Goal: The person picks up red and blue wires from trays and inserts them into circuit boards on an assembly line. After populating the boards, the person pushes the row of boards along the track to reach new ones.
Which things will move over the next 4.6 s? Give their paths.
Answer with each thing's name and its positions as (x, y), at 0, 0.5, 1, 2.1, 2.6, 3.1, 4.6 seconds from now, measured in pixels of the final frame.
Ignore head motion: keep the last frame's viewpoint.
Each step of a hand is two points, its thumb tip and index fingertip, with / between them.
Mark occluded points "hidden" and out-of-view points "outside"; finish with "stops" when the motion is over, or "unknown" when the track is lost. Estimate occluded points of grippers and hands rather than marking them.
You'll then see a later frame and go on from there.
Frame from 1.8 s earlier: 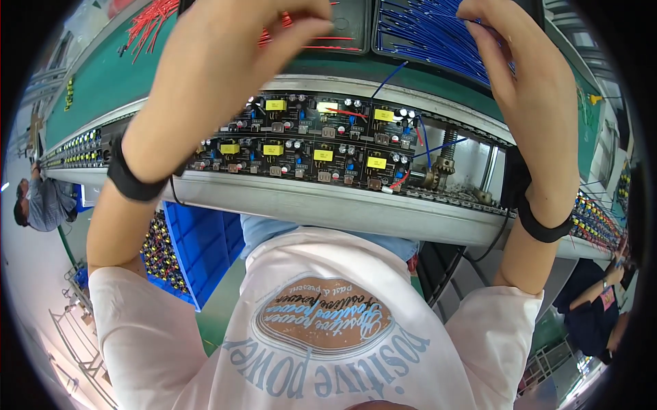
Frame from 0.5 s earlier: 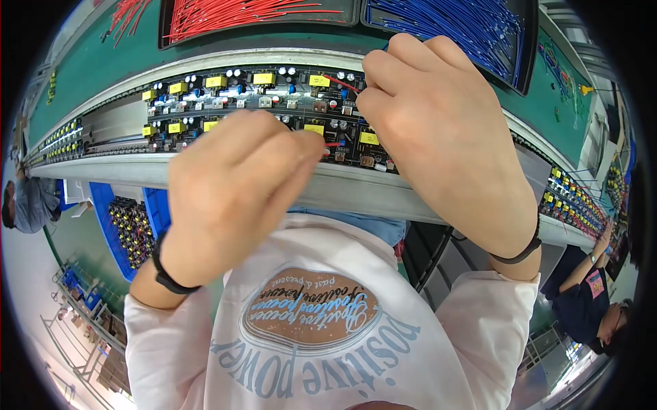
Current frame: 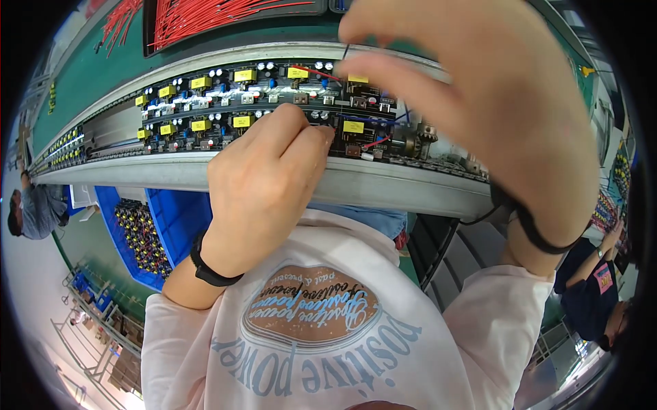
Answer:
blue wire: hidden hidden hidden (307, 44) (318, 54) hidden hidden
left hand: (317, 146)/(316, 141) (324, 144)/(320, 142) (333, 153)/(343, 139) outside outside (268, 91)/(276, 79) (283, 98)/(298, 79)
right hand: (390, 51)/(399, 44) outside (445, 18)/(456, 21) (341, 31)/(340, 21) (338, 50)/(342, 42) (334, 60)/(338, 50) (338, 66)/(342, 56)

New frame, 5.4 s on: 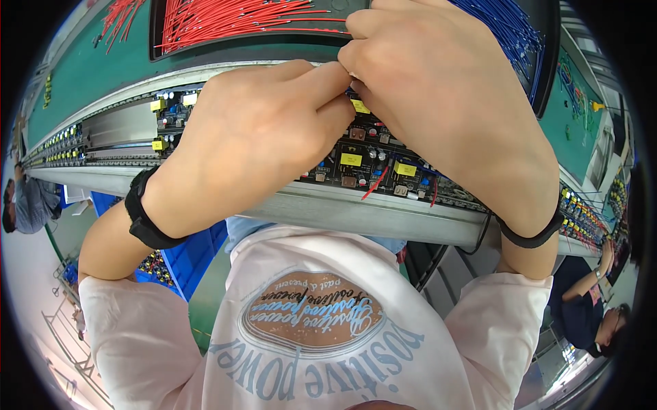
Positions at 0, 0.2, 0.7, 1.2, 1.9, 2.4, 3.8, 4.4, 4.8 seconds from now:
blue wire: hidden hidden hidden (376, 138) (369, 132) (409, 68) hidden (361, 69) (251, 84)
left hand: (304, 130)/(325, 111) (310, 120)/(335, 99) (189, 21)/outside (204, 53)/(215, 13) (208, 30)/outside outside (350, 83)/(349, 73) (269, 55)/(297, 32) (178, 87)/(184, 73)
right hand: (373, 87)/(379, 80) (370, 83)/(376, 76) (396, 109)/(402, 98) (403, 159)/(410, 143) (401, 155)/(403, 139) (460, 86)/(464, 73) (499, 12)/(503, 6) (492, 17)/(497, 12) (480, 32)/(487, 22)

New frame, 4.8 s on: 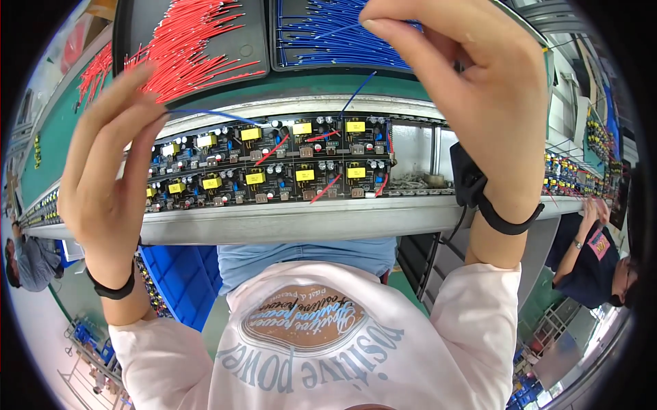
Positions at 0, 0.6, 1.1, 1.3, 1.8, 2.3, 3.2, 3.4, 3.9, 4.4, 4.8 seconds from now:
blue wire: (216, 114) (284, 131) (310, 112) (311, 110) (318, 114) (211, 174) (335, 254) (335, 255) (334, 252) (334, 248) (350, 280)
blue wire: (339, 31) hidden hidden hidden hidden (323, 82) (315, 97) (312, 98) (319, 104) (286, 139) (286, 139)
left hand: (156, 121)/(160, 108) (172, 174)/(168, 162) (273, 162)/(276, 130) (278, 154)/(276, 125) (283, 136)/(281, 124) (193, 182)/(192, 172) (298, 236)/(308, 223) (298, 235)/(308, 223) unknown
right hand: (401, 29)/(405, 18) (328, 99)/(321, 92) (336, 107)/(332, 104) (335, 106)/(331, 99) (409, 41)/(405, 21) (338, 95)/(324, 88) (325, 111)/(311, 105) (322, 111)/(308, 106) (330, 110)/(316, 104) (336, 117)/(316, 103) (361, 278)/(341, 263)

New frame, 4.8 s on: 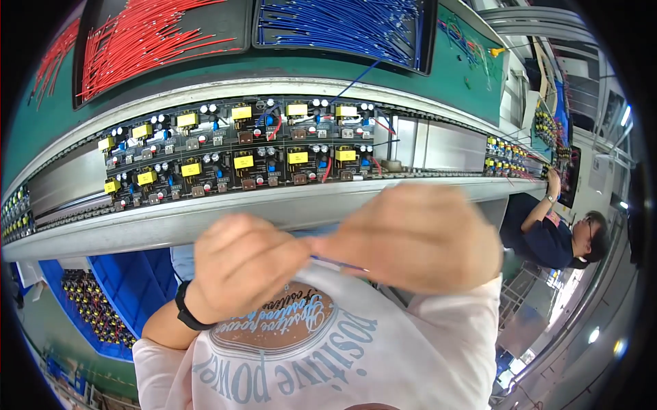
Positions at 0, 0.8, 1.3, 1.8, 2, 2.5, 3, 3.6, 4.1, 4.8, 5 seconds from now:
blue wire: (337, 262) (429, 236) (371, 143) (371, 131) (370, 129) (367, 139) (405, 135) stops
blue wire: hidden hidden hidden hidden hidden hidden hidden hidden hidden (403, 22) (363, 45)
left hand: (300, 253)/(305, 241) (304, 226)/(305, 210) (298, 172)/(303, 151) (298, 171)/(304, 152) (300, 171)/(306, 153) (301, 172)/(307, 152) (295, 171)/(301, 153) (290, 167)/(294, 151) (249, 175)/(258, 150) (232, 8)/outside outside
right hand: (354, 256)/(336, 242) (397, 225)/(406, 216) (378, 147)/(373, 133) (379, 138)/(375, 123) (375, 137)/(373, 123) (376, 145)/(374, 130) (433, 107)/(428, 77) (434, 24)/(443, 14) (433, 26)/(434, 18) (426, 19)/(412, 5) (404, 34)/(391, 24)

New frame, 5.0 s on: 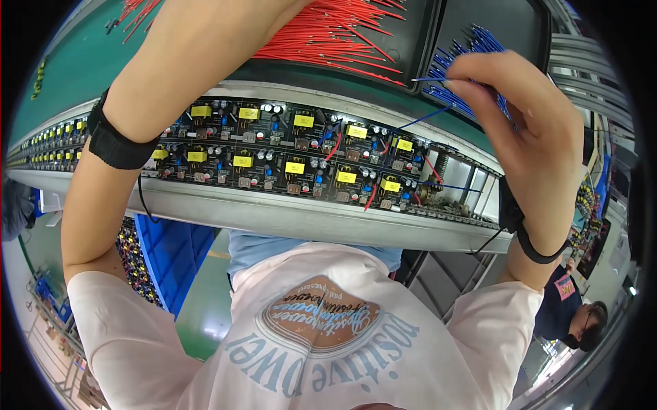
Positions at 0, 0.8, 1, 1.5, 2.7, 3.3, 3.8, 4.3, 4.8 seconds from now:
blue wire: (433, 79) (389, 148) hidden hidden (386, 145) stops
right hand: (475, 79)/(464, 65) (387, 179)/(375, 164) (377, 172)/(368, 159) (374, 163)/(371, 154) (484, 93)/(488, 83) (492, 82)/(497, 72) (484, 71)/(489, 58) (491, 59)/(489, 44) (475, 31)/(462, 15)

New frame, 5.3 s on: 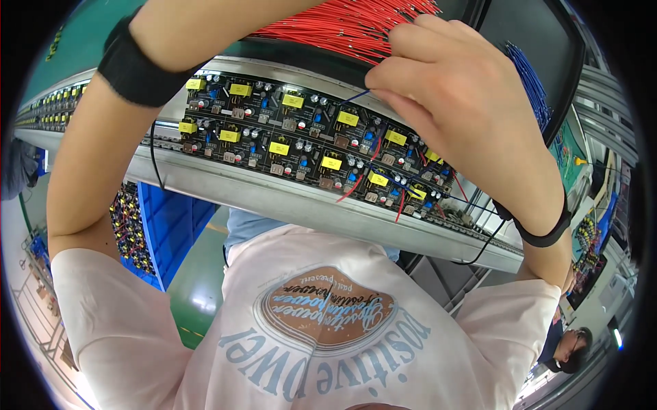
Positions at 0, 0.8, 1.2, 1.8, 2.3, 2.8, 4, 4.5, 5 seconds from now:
blue wire: (357, 96) (359, 100) (360, 100) (361, 103) (360, 106) (363, 110) (384, 86) (379, 97) (385, 107)
red wire: hidden (320, 114) (324, 119) (330, 124) (337, 123) hidden hidden (339, 121) (339, 121)
left hand: outside (279, 117)/(295, 103) (286, 123)/(301, 111) (298, 129)/(311, 118) (303, 130)/(317, 120) (313, 130)/(317, 123) (321, 138)/(342, 120) (288, 41)/(310, 12) (347, 19)/outside
right hand: (392, 96)/(390, 85) (393, 105)/(394, 96) (397, 109)/(395, 98) (405, 122)/(398, 109) (400, 126)/(397, 108) (396, 128)/(396, 111) (398, 121)/(399, 95) (384, 106)/(371, 95) (389, 109)/(374, 97)

